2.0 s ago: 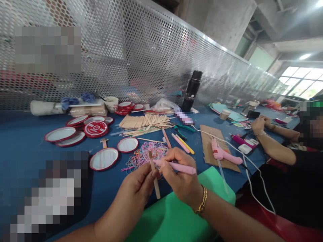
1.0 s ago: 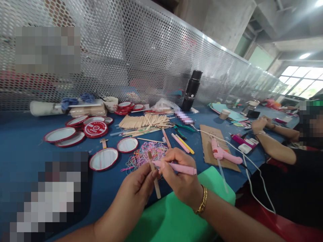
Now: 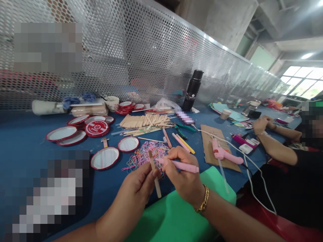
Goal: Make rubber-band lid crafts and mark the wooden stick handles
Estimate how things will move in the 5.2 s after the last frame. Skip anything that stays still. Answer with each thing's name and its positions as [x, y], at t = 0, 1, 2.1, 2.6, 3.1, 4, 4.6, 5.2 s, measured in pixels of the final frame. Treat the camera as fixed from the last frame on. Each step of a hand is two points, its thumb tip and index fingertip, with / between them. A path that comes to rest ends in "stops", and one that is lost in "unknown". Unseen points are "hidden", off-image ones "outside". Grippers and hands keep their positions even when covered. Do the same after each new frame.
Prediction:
right hand: [165, 160]/[165, 167] [165, 160]/[166, 168] [163, 161]/[162, 159] [165, 161]/[164, 164] [166, 159]/[165, 166] [162, 162]/[162, 168] stops

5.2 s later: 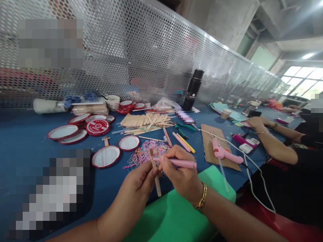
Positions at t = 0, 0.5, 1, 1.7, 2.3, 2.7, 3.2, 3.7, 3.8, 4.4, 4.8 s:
pink marker: [175, 162] [179, 161] [177, 159] [177, 156] [181, 155] [179, 161] [176, 160] stops
left hand: [163, 167]/[161, 178] [163, 167]/[163, 176] [163, 166]/[163, 172] [165, 169]/[165, 177] [165, 170]/[161, 183] [164, 168]/[161, 182] stops
right hand: [163, 158]/[163, 166] [165, 157]/[164, 165] [162, 156]/[159, 152] [158, 161]/[161, 148] [174, 148]/[164, 149] [168, 157]/[169, 162] [164, 157]/[167, 163] stops

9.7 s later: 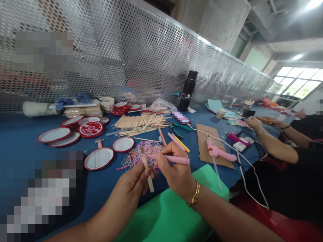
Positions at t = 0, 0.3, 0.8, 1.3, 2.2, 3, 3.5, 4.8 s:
pink marker: [169, 159] [168, 159] [168, 159] [167, 160] [167, 160] [167, 159] [169, 157] [163, 133]
right hand: [158, 156]/[158, 161] [157, 156]/[158, 161] [157, 156]/[158, 161] [156, 156]/[157, 162] [156, 156]/[157, 161] [156, 156]/[157, 160] [157, 154]/[159, 157] [155, 127]/[156, 126]

